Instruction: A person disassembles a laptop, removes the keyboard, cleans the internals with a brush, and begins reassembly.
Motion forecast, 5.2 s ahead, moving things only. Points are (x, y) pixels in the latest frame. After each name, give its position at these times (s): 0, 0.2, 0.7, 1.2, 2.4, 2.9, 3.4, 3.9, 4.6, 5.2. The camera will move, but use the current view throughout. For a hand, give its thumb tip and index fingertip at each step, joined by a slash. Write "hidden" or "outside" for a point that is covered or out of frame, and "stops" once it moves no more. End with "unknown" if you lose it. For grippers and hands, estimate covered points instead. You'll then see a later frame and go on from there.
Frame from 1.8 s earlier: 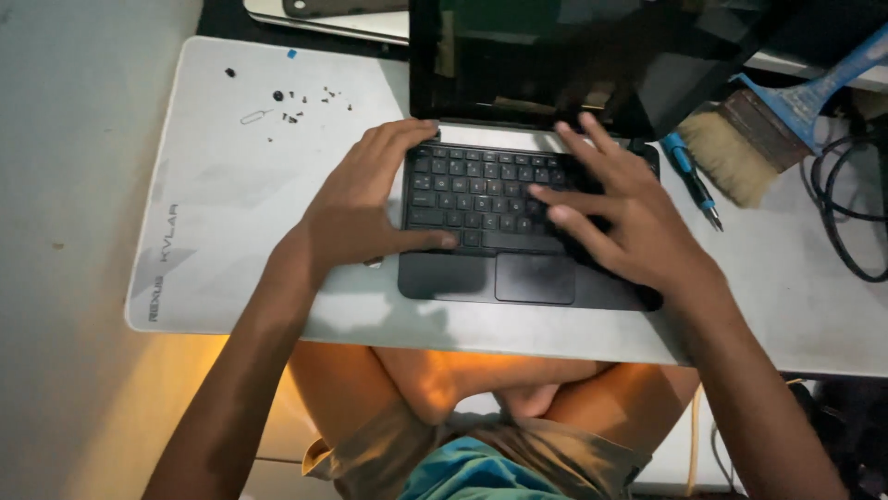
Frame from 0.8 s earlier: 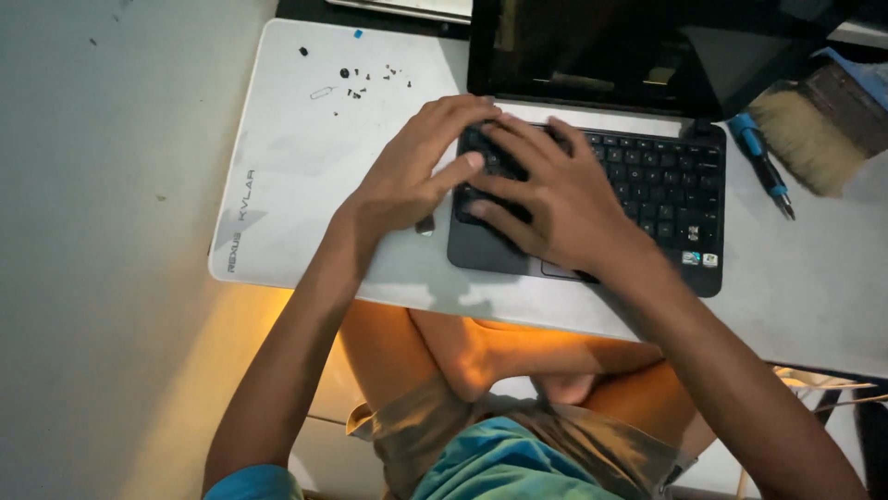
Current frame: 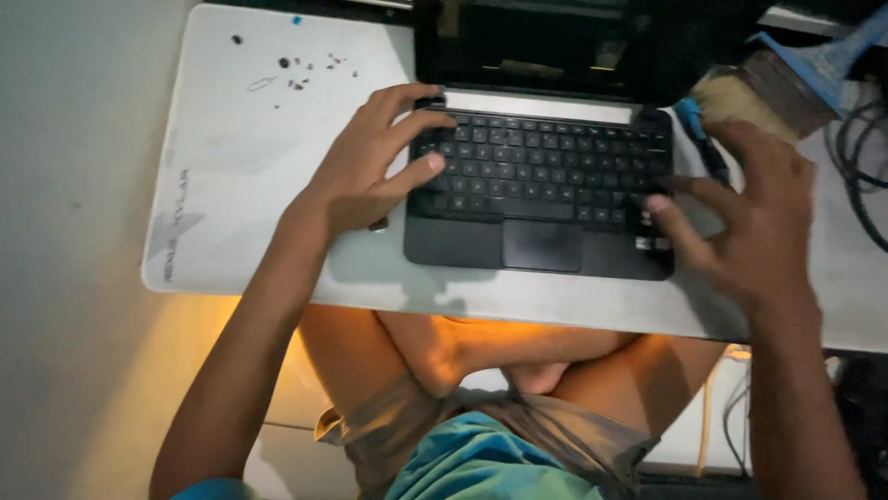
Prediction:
small blue HP laptop: (541, 157) (541, 157) (541, 157) (541, 157) (541, 157) (541, 157) (541, 157) (541, 157) (541, 161) (562, 165)
wide paintbrush with blue handle: (788, 89) (788, 89) (788, 89) (788, 89) (809, 67) (549, 89) (457, 186) (448, 154) (660, 143) (529, 215)
left hand: (439, 161)/(450, 128) (428, 144)/(449, 128) (440, 155)/(446, 126) (430, 151)/(434, 126) (434, 174)/(443, 121) (410, 145)/(416, 83) (364, 121)/(404, 94) (388, 128)/(412, 101) (467, 211)/(483, 148) (472, 222)/(495, 159)
right hand: (656, 206)/(678, 184) (471, 240)/(464, 182) (593, 221)/(591, 197) (550, 246)/(552, 211) (801, 84)/(850, 32) (574, 122)/(586, 74) (495, 231)/(488, 181) (477, 207)/(478, 152) (639, 174)/(687, 133) (570, 237)/(565, 209)

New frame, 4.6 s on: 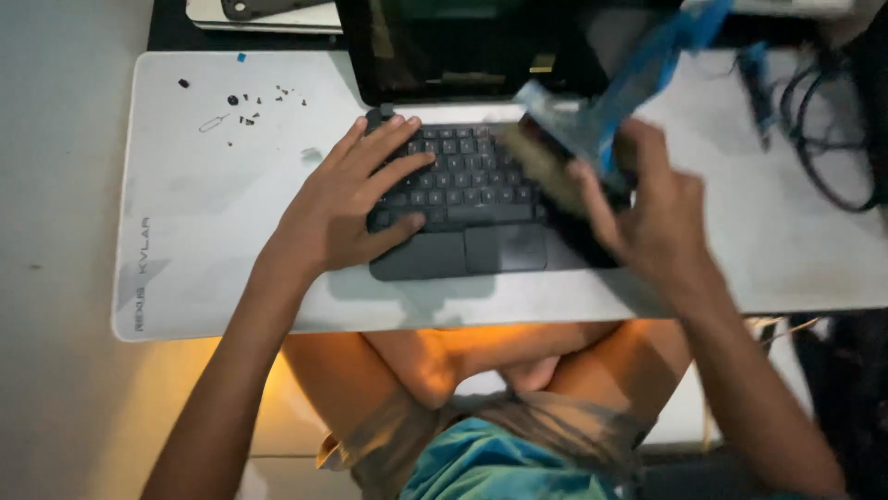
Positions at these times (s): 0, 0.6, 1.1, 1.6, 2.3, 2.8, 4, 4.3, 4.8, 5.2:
small blue HP laptop: (488, 164) (506, 165) (503, 167) (504, 141) (534, 179) (517, 198) (513, 193) (488, 190) (472, 208) (464, 233)
wide paintbrush with blue handle: (590, 136) (494, 221) (769, 144) (712, 164) (703, 199) stops
blue and black screwdriver: (758, 92) (758, 92) (758, 92) (758, 92) (759, 81) (767, 84) (722, 105) (720, 113) (747, 125) (594, 114)
left hand: (420, 220)/(428, 157) (426, 231)/(439, 167) (432, 230)/(435, 169) outside (502, 235)/(521, 206) (495, 273)/(500, 254) (497, 92)/(467, 91) (458, 100)/(440, 116) (472, 143)/(462, 126) (419, 114)/(415, 122)
right hand: (581, 167)/(618, 123) (519, 236)/(510, 209) (688, 175)/(729, 138) (703, 175)/(720, 148) (767, 93)/(780, 101) (759, 87)/(752, 98) (712, 110)/(705, 123) (710, 118)/(704, 137) (740, 133)/(741, 122) (554, 118)/(583, 123)

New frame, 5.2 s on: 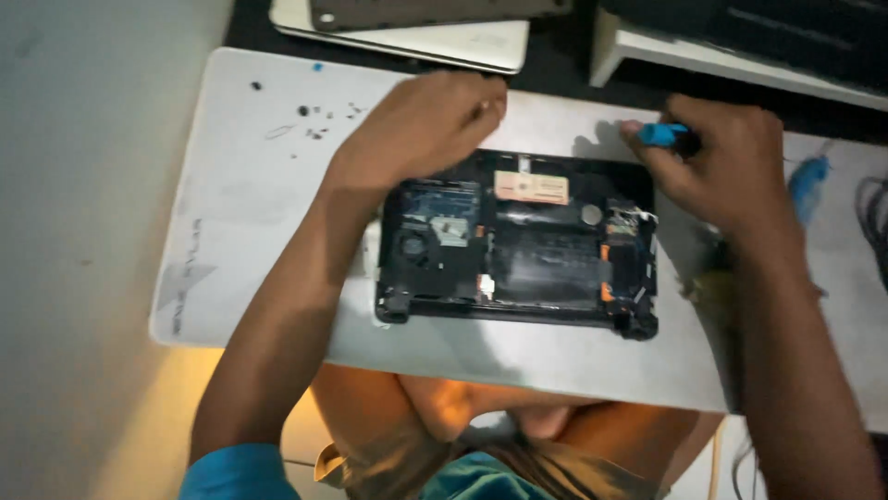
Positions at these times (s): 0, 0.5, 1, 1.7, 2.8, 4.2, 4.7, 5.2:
small blue HP laptop: (518, 242) (506, 238) (516, 232) (497, 221) (487, 213) stops
blue and black screwdriver: (677, 139) (632, 182) (645, 159) (686, 176) (668, 189) (622, 198) (625, 199) (629, 200)
left hand: (495, 112)/(485, 118) (461, 63)/(445, 91) (549, 208)/(526, 147) (548, 180)/(556, 149) (564, 204)/(576, 202) (561, 202)/(574, 211) (562, 198)/(579, 207) (566, 198)/(592, 205)
right hand: (632, 134)/(662, 145) (595, 193)/(613, 158) (592, 183)/(617, 149) (647, 180)/(638, 175) (642, 226)/(643, 216) (618, 228)/(617, 216) stops

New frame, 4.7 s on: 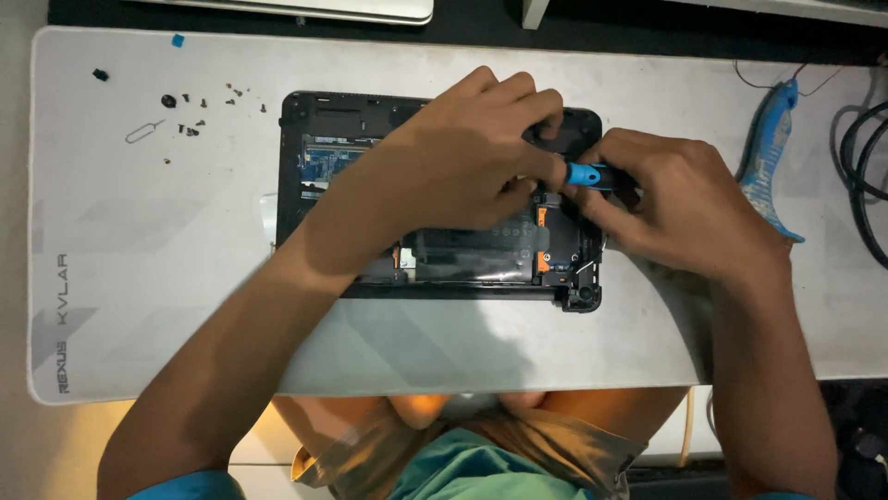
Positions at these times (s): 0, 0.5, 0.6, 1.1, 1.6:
left hand: (526, 175)/(546, 185) (530, 174)/(562, 180) (529, 173)/(560, 184) (534, 174)/(557, 183) (546, 206)/(569, 189)
right hand: (592, 202)/(586, 173) (595, 204)/(585, 179) (593, 203)/(587, 184) (596, 211)/(595, 185) (599, 215)/(590, 193)

